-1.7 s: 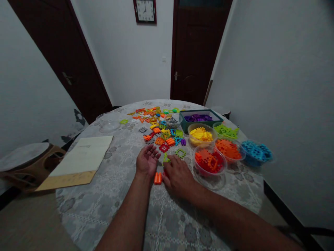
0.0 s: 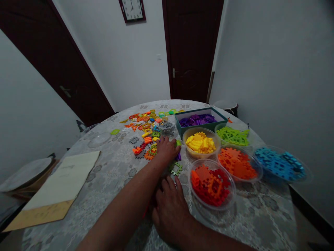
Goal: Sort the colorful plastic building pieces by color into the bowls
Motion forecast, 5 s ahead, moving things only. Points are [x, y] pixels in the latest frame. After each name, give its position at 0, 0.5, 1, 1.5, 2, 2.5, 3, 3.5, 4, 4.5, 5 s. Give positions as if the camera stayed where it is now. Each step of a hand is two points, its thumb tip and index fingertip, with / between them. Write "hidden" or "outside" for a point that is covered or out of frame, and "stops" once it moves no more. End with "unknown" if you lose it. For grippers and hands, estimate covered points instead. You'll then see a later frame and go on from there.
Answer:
clear bowl of gray pieces: [167, 127] [167, 127] [167, 127] [167, 127] [167, 127] [167, 126] [165, 142] [171, 148] stops
solid red square piece: [152, 227] [152, 227] [152, 227] [152, 227] [152, 227] [152, 227] [152, 227] [152, 227] [152, 227] [152, 227] [151, 214]
red openwork square piece: hidden [130, 185] [122, 195] stops
solid green square piece: [178, 143] [168, 163] [164, 168] [159, 173] [154, 179] stops
left hand: [182, 147]/[177, 146] [173, 166]/[166, 164] [178, 170]/[176, 162] [174, 177]/[176, 172] [163, 147]/[163, 136] [165, 133]/[163, 132] [160, 151]/[158, 151] [165, 158]/[164, 148] [153, 245]/[142, 197] [157, 228]/[154, 208] [159, 229]/[154, 206]
right hand: [152, 209]/[153, 188] [146, 219]/[152, 203] [156, 209]/[158, 203] [155, 212]/[156, 207] [156, 206]/[156, 205] [158, 203]/[158, 203] [158, 202]/[158, 201] [160, 201]/[160, 199] [173, 196]/[169, 190] [172, 195]/[167, 185] [167, 199]/[164, 193]

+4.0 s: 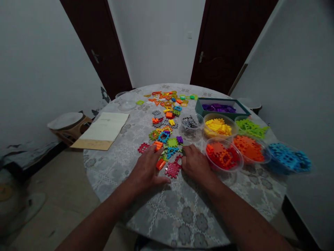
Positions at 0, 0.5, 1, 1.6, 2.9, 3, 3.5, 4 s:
solid red square piece: [173, 169] [173, 169] [173, 159] [174, 157] [174, 155] [175, 154] [175, 157] [223, 144]
left hand: [168, 180]/[164, 150] [171, 172]/[171, 161] [174, 172]/[172, 157] [171, 165]/[174, 154] [167, 158]/[171, 148] [172, 161]/[175, 151] [173, 162]/[175, 154] [146, 154]/[142, 145]
right hand: [186, 157]/[183, 153] [185, 156]/[182, 150] [183, 156]/[181, 152] [180, 154]/[179, 150] [182, 151]/[179, 148] [185, 150]/[182, 146] [179, 155]/[175, 153] [228, 148]/[225, 144]

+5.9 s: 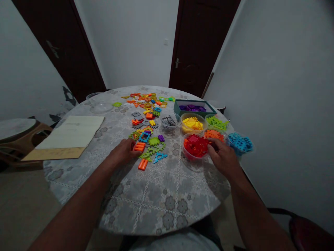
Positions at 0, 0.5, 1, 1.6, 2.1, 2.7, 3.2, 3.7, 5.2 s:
orange ridged block: [143, 165] [143, 165] [143, 165] [140, 172] [150, 178] [221, 130] [212, 133] stops
orange ridged block: [139, 147] [140, 149] [140, 151] [144, 170] [187, 148] [224, 129] [215, 131] stops
orange openwork square piece: hidden hidden hidden [132, 146] [132, 144] [133, 144] [134, 143] [141, 148] hidden
left hand: [141, 152]/[136, 149] [142, 157]/[137, 155] [141, 157]/[138, 150] [130, 145]/[132, 141] [130, 143]/[131, 139] [132, 144]/[131, 138] [132, 145]/[132, 140] [137, 146]/[136, 145] [134, 147]/[134, 144]
right hand: [210, 146]/[207, 140] [204, 150]/[201, 145] [146, 156]/[141, 146] [144, 173]/[141, 174] [150, 184]/[147, 177] [218, 131]/[218, 126] [224, 133]/[221, 132] [148, 153]/[145, 143] [162, 150]/[160, 150]

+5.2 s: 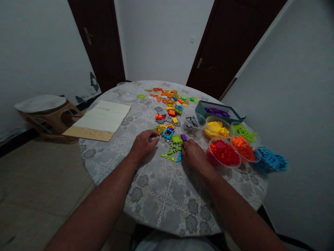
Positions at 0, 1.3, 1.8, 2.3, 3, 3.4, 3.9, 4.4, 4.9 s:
purple ridged block: [184, 137] [205, 123] hidden hidden hidden hidden hidden hidden hidden
blue triangle piece: [179, 157] [179, 157] [179, 157] [184, 160] [260, 141] [277, 155] [275, 156] hidden hidden
green openwork pieces: [170, 154] [173, 151] [165, 143] [161, 140] [160, 140] [159, 140] [160, 140] [161, 142] [163, 143]
left hand: [159, 140]/[158, 138] [169, 154]/[168, 152] [165, 144]/[166, 142] [164, 143]/[164, 137] [163, 140]/[161, 137] [163, 140]/[159, 137] [164, 141]/[161, 138] [163, 142]/[164, 136] [165, 143]/[165, 137]
right hand: [184, 149]/[181, 148] [206, 125]/[203, 122] [191, 154]/[186, 150] [187, 165]/[183, 157] [260, 145]/[260, 140] [289, 162]/[284, 159] [288, 164]/[283, 158] [261, 164]/[256, 156] [178, 153]/[180, 147]

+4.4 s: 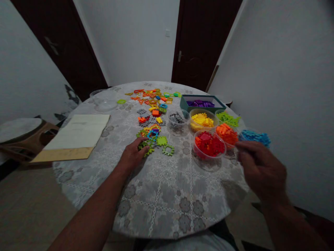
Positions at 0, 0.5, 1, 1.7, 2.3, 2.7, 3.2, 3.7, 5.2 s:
green square frame piece: [168, 151] [165, 149] [159, 150] [164, 148] [229, 111] [226, 115] hidden hidden hidden
green openwork pieces: [147, 146] [149, 147] [155, 153] [160, 148] [225, 112] [224, 116] hidden hidden hidden
blue square frame piece: [152, 135] [152, 135] [152, 135] [152, 135] [152, 135] [152, 135] [152, 135] [152, 135] [160, 143]
left hand: [148, 147]/[148, 140] [149, 147]/[149, 140] [154, 152]/[156, 143] [156, 150]/[156, 140] [141, 142]/[140, 140] [137, 140]/[137, 139] [139, 142]/[137, 134] [147, 136]/[147, 125] [161, 150]/[162, 135]
right hand: [241, 150]/[235, 143] [165, 155]/[167, 147] [159, 156]/[159, 155] [161, 154]/[160, 144] [228, 112]/[228, 110] [232, 115]/[232, 114] [219, 118]/[216, 117] [162, 144]/[161, 135] [165, 148]/[160, 141]

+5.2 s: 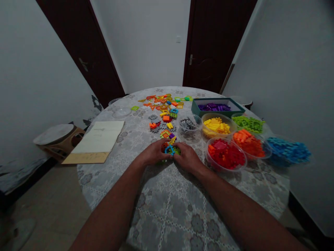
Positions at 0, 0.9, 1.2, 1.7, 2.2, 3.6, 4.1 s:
solid green square piece: [176, 150] [173, 150] [166, 155] [180, 147] [245, 117] hidden hidden
blue square frame piece: [170, 150] [158, 134] [162, 135] [162, 133] [164, 135] [257, 131] [281, 141]
left hand: [172, 157]/[173, 142] [163, 136]/[162, 136] [166, 134]/[165, 135] [165, 134]/[164, 134] [162, 134]/[162, 134] [168, 141]/[167, 135] [168, 138]/[165, 139]
right hand: [176, 156]/[171, 147] [174, 148]/[172, 145] [169, 154]/[166, 153] [181, 144]/[177, 140] [248, 116]/[246, 114] [264, 139]/[263, 133] [289, 138]/[286, 136]

